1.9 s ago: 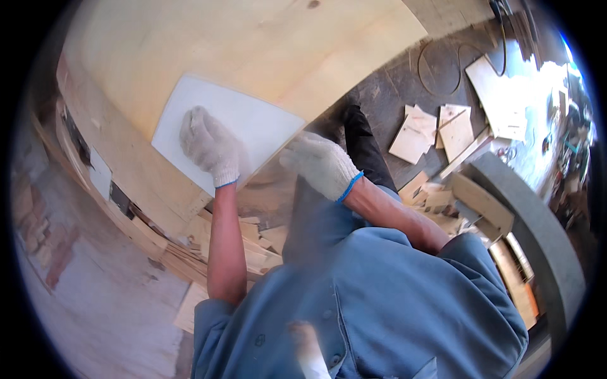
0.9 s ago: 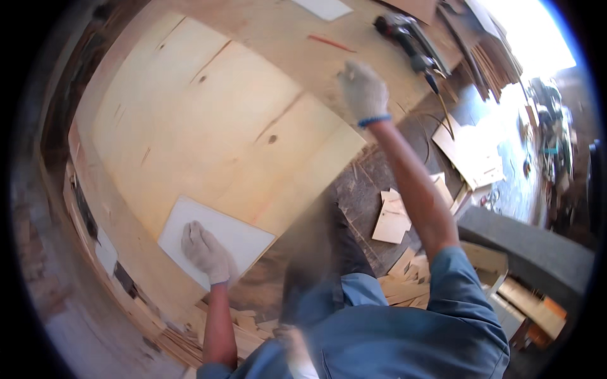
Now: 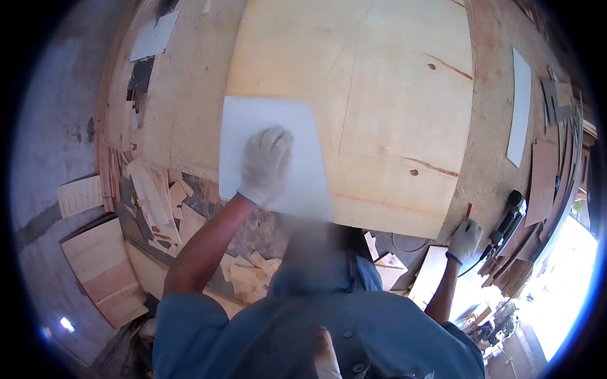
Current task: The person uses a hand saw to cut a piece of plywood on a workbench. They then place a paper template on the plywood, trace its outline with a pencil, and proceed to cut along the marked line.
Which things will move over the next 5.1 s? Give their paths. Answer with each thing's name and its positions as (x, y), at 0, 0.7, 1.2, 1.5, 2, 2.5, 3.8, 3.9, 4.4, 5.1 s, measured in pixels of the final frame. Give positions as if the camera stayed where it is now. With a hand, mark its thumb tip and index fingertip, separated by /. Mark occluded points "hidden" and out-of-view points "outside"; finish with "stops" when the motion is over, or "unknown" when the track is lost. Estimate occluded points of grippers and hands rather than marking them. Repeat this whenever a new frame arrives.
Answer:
red pencil: (469, 213) (415, 148) (243, 72) (237, 77) (230, 78) (312, 81) (332, 267) (342, 275) (336, 266) (187, 203)
left hand: (287, 154)/(292, 136) (287, 154)/(290, 136) (292, 154)/(291, 136) (291, 158)/(293, 136) (289, 156)/(290, 136) (288, 154)/(290, 135) (293, 149)/(295, 133) (293, 149)/(295, 133) (278, 150)/(290, 136) (290, 159)/(299, 148)
right hand: (466, 218)/(468, 222) (421, 136)/(403, 148) (238, 74)/(248, 84) (231, 78)/(241, 88) (223, 90)/(236, 88) (306, 88)/(314, 96) (346, 245)/(341, 248) (351, 250)/(346, 249) (337, 237)/(337, 226) (193, 197)/(194, 199)

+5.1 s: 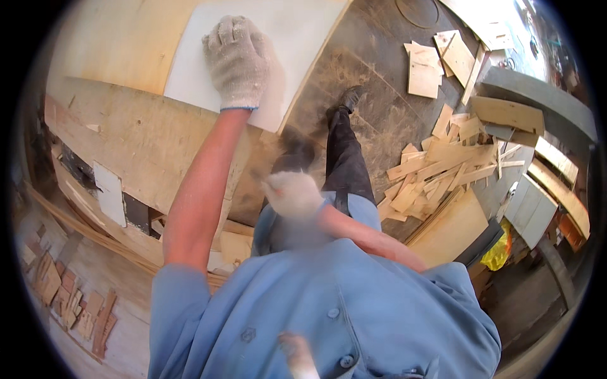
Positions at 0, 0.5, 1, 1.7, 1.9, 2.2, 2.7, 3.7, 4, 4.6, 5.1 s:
large plywood sheet: (138, 38) (138, 38) (138, 38) (138, 38) (138, 38) (138, 38) outside (206, 54) (182, 97) (181, 162) (176, 165)
white paper template: (251, 52) (257, 54) (380, 51) hidden hidden hidden hidden hidden hidden hidden hidden
red pencil: (273, 190) (350, 108) (471, 66) hidden hidden hidden hidden hidden hidden hidden hidden
left hand: (257, 35)/(245, 20) (198, 40)/(192, 38) (251, 92)/(236, 83) (254, 87)/(235, 77) (285, 78)/(264, 74) (360, 46)/(348, 46) outside (382, 102)/(374, 96) (346, 185)/(344, 164) (243, 285)/(248, 270) (237, 269)/(241, 260)
right hand: (270, 180)/(275, 182) (332, 96)/(321, 100) (428, 64)/(420, 76) unknown

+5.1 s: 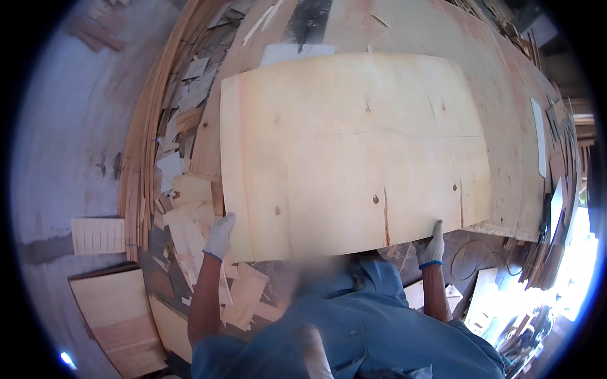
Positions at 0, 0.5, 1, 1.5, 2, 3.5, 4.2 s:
large plywood sheet: (351, 147) (321, 130) (312, 128) (310, 128) (304, 119) (310, 107) (306, 99)
left hand: (230, 218)/(236, 218) (212, 192)/(223, 196) (204, 178)/(213, 180) (199, 179)/(208, 180) (201, 173)/(209, 176) (202, 152)/(210, 156) (204, 143)/(213, 149)
right hand: (440, 222)/(428, 218) (423, 236)/(410, 236) (404, 244)/(405, 240) (393, 246)/(395, 244) (400, 238)/(399, 237) (402, 224)/(390, 221) (406, 216)/(394, 214)

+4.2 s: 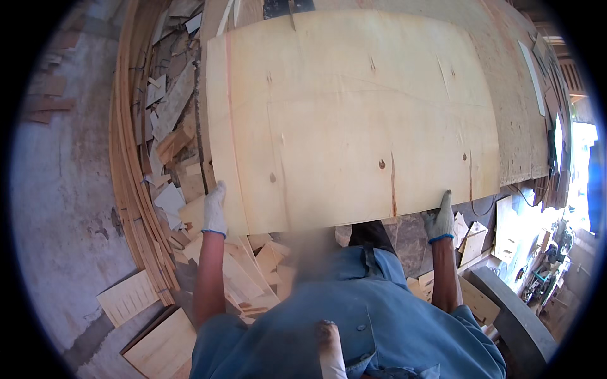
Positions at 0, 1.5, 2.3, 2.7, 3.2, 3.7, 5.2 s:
large plywood sheet: (351, 112) (345, 68) (345, 53) (343, 49) (344, 49) (348, 52) (355, 142)
left hand: (219, 182)/(230, 183) (214, 130)/(222, 135) (213, 110)/(219, 117) (213, 105)/(219, 112) (212, 104)/(218, 112) (213, 106)/(219, 113) (231, 220)/(238, 227)
right hand: (449, 193)/(437, 192) (443, 144)/(433, 144) (444, 124)/(430, 124) (442, 119)/(429, 119) (442, 118)/(429, 119) (445, 121)/(431, 122) (440, 225)/(445, 219)

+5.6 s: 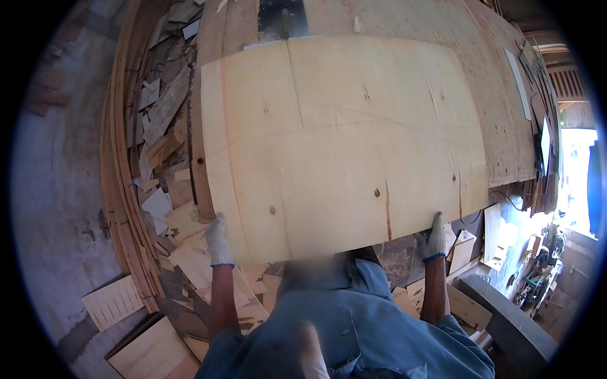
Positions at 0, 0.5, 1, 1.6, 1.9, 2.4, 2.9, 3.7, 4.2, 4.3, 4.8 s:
large plywood sheet: (344, 137) (346, 134) (344, 138) (340, 127) (341, 129) (339, 125) (336, 111) (335, 126) (332, 106) (332, 103) (331, 93)
left hand: (220, 215)/(227, 217) (220, 214)/(225, 213) (218, 216)/(226, 216) (211, 202)/(219, 201) (211, 203)/(219, 206) (208, 201)/(213, 199) (205, 186)/(209, 184) (201, 197)/(209, 200) (199, 175)/(206, 176) (201, 171)/(207, 172) (199, 161)/(204, 163)
right hand: (434, 217)/(426, 216) (442, 211)/(428, 204) (437, 215)/(425, 215) (432, 209)/(424, 208) (428, 211)/(422, 210) (428, 211)/(421, 213) (434, 190)/(421, 192) (419, 218)/(416, 216) (431, 189)/(416, 192) (426, 190)/(416, 193) (427, 174)/(415, 181)

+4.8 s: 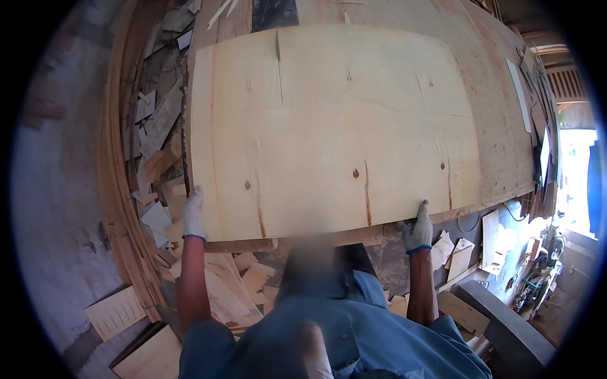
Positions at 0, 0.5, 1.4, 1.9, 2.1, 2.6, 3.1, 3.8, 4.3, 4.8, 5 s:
large plywood sheet: (329, 119) (329, 110) (328, 97) (339, 135) (348, 183) (411, 181) (417, 170) (418, 160) (416, 155) (417, 148) (414, 145)
left hand: (197, 188)/(202, 188) (197, 172)/(205, 174) (198, 156)/(203, 158) (204, 201)/(216, 200) (223, 265)/(231, 267) (294, 255)/(299, 258) (306, 242)/(304, 235) (314, 234)/(313, 234) (315, 233)/(312, 233) (319, 224)/(317, 225) (310, 225)/(310, 223)
right hand: (425, 202)/(412, 208) (422, 189)/(411, 193) (425, 174)/(410, 173) (418, 221)/(433, 201) (422, 258)/(433, 246) (472, 234)/(462, 232) (480, 228)/(470, 224) (484, 217)/(473, 215) (482, 217)/(472, 215) (486, 206)/(476, 206) (484, 203)/(475, 202)

